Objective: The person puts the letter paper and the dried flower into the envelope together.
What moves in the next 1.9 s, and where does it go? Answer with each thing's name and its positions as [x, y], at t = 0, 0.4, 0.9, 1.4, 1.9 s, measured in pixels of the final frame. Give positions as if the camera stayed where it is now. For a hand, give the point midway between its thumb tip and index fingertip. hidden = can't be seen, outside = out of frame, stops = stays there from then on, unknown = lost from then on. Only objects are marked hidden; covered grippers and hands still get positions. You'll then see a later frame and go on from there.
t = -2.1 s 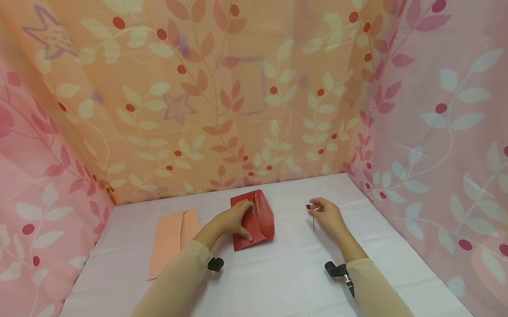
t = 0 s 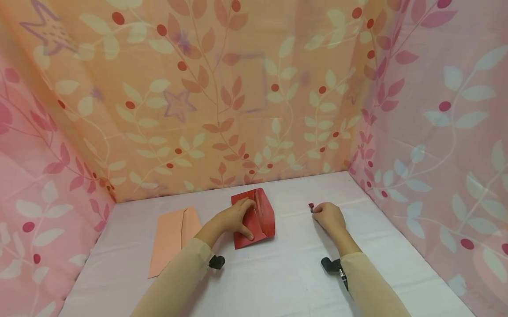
dried red flower: [314, 213] [314, 214] [313, 215] [310, 209] [301, 205]

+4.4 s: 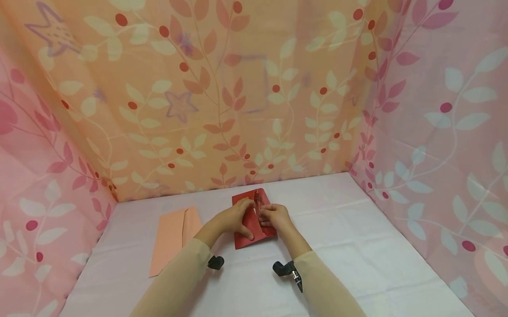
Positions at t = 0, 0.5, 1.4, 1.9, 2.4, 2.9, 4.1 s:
right hand: [259, 211] [257, 213] [253, 215] [252, 218] [252, 217] [256, 216] [266, 218]

